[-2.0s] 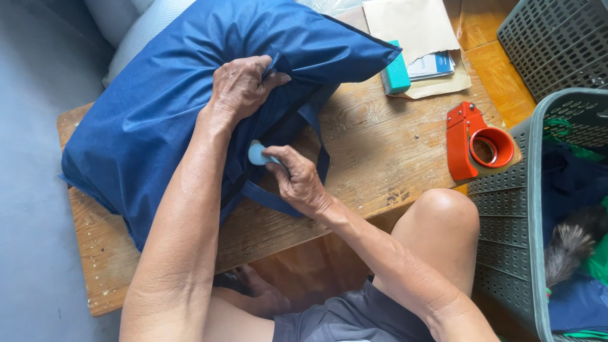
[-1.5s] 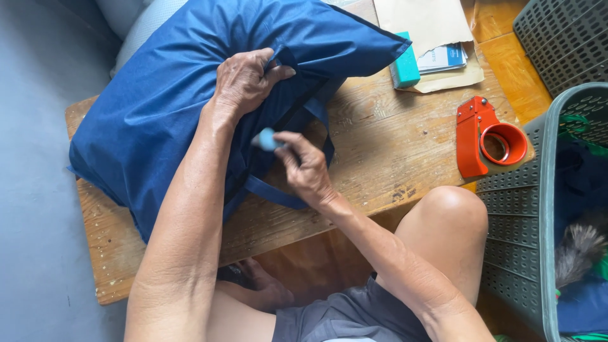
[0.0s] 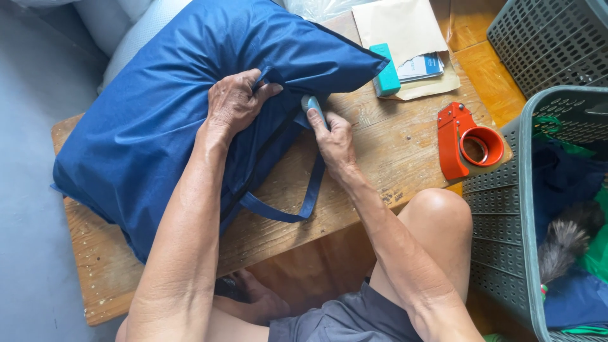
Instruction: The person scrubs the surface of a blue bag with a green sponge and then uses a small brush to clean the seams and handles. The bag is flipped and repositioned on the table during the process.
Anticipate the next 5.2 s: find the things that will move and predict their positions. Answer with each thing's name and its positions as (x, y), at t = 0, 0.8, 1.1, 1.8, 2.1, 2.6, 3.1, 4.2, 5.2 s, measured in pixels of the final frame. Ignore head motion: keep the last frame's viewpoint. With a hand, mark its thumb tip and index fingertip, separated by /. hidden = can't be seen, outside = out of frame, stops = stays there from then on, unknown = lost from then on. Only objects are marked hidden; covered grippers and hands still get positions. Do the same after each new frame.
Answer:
blue fabric bag with handles: (193, 116) (189, 124) (191, 127) (199, 116) (202, 120) (209, 110) (204, 118) (203, 119) (188, 125)
small light blue brush: (314, 109) (300, 124) (297, 130) (342, 66) (392, 69) (409, 52) (398, 42) (314, 97) (360, 54)
left hand: (279, 83)/(257, 94) (281, 85)/(259, 99) (284, 89)/(253, 98) (281, 95)/(277, 69) (296, 94)/(308, 74) (308, 104)/(297, 85) (336, 78)/(321, 78) (311, 56)/(297, 70) (309, 60)/(306, 72)
right hand: (314, 108)/(315, 126) (301, 125)/(296, 118) (297, 134)/(292, 124) (339, 69)/(342, 61) (367, 65)/(388, 73) (383, 54)/(386, 66) (380, 36)/(380, 48) (313, 97)/(315, 90) (354, 58)/(362, 48)

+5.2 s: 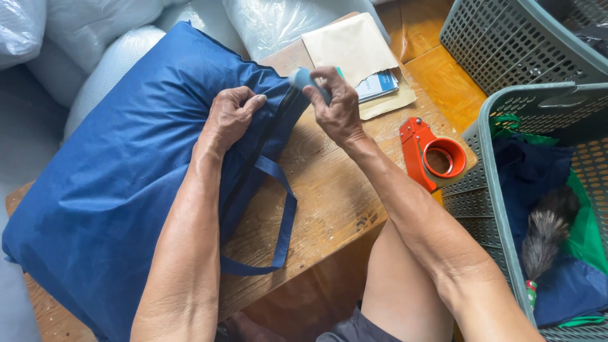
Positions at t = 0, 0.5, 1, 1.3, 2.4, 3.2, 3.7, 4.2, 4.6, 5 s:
blue fabric bag with handles: (143, 179) (151, 172) (148, 169) (151, 170) (145, 175) (152, 170) (155, 168) (160, 169) (174, 176) (165, 190)
small light blue brush: (308, 84) (314, 83) (300, 98) (288, 79) (288, 109) (283, 138) (271, 177) (288, 257) (333, 76) (298, 116)
left hand: (260, 94)/(260, 106) (293, 93)/(279, 96) (291, 103)/(291, 83) (283, 109)/(287, 86) (269, 92)/(274, 100) (281, 74)/(282, 77) (280, 72)/(280, 75) (287, 73)/(284, 81) (154, 191)/(108, 174) (111, 260)/(78, 267)
right hand: (303, 88)/(309, 77) (304, 85)/(303, 85) (298, 100)/(295, 85) (294, 76)/(289, 65) (289, 114)/(278, 103) (279, 138)/(267, 130) (276, 174)/(261, 173) (286, 251)/(272, 258) (321, 84)/(319, 70) (320, 126)/(310, 125)

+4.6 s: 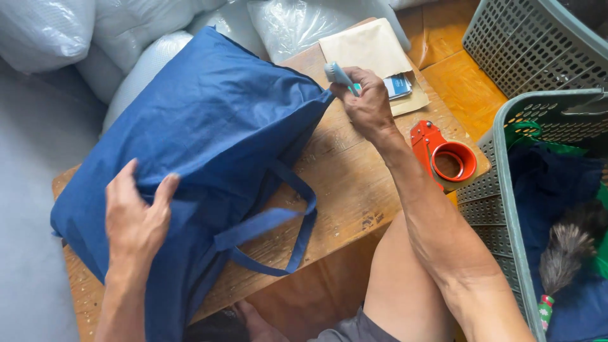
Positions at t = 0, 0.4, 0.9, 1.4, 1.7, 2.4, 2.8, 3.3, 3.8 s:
blue fabric bag with handles: (190, 166) (183, 179) (188, 167) (180, 179) (175, 182) (183, 185) (187, 179) (189, 180) (191, 182)
small light blue brush: (342, 79) (308, 116) (329, 149) (269, 251) (204, 314) (198, 269) (215, 284) (217, 290) (222, 291)
left hand: (172, 178)/(134, 161) (132, 239)/(105, 244) (118, 218)/(44, 238) (199, 276)/(216, 274) (220, 299)/(225, 288) (236, 300)/(238, 293) (237, 295)/(239, 288) (241, 303)/(241, 296) (255, 308)/(248, 298)
right hand: (330, 86)/(328, 73) (328, 126)/(319, 125) (341, 160)/(336, 152) (266, 266)/(270, 234) (217, 316)/(202, 312) (209, 275)/(201, 273) (226, 284)/(215, 283) (223, 287)/(213, 284) (229, 294)/(222, 288)

